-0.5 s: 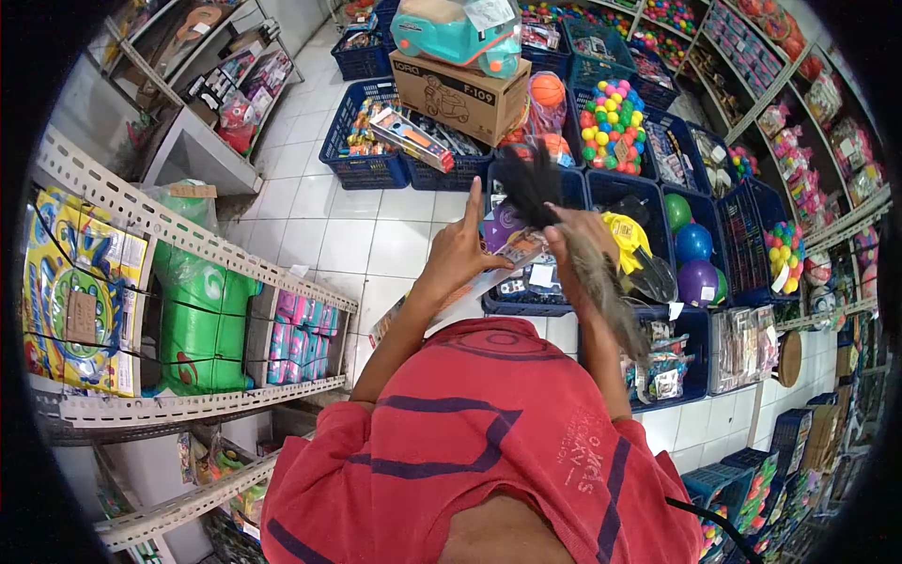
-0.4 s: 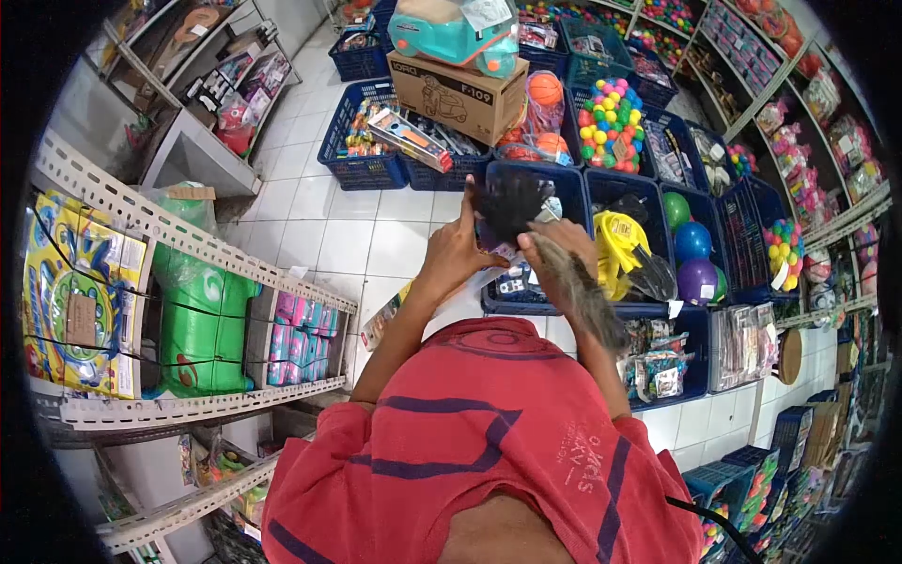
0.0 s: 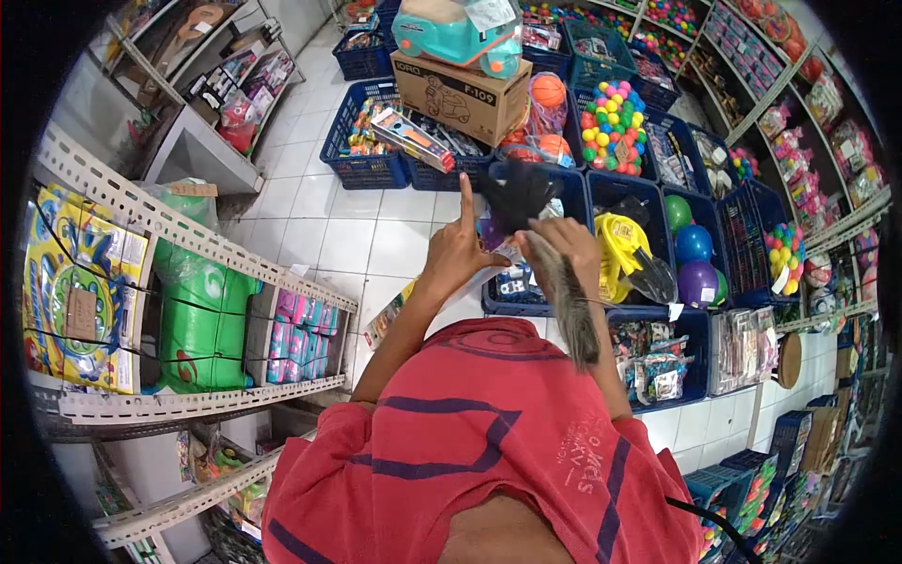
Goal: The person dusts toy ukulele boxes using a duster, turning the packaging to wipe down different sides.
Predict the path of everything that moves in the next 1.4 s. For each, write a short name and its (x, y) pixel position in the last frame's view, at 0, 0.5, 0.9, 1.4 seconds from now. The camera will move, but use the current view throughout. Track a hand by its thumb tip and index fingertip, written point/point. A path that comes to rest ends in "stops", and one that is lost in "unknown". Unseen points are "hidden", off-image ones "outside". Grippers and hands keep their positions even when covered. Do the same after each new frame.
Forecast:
black and grey feather duster: (547, 257) (529, 260) (569, 225) (553, 238)
purple and yellow toy ukulele box: (454, 276) (459, 273) (471, 247) (475, 222)
left hand: (504, 262)/(457, 176) (509, 262)/(461, 180) (505, 262)/(506, 211) (488, 234)/(505, 209)
right hand: (525, 237)/(532, 229) (515, 251)/(519, 238) (533, 238)/(553, 193) (508, 266)/(539, 203)

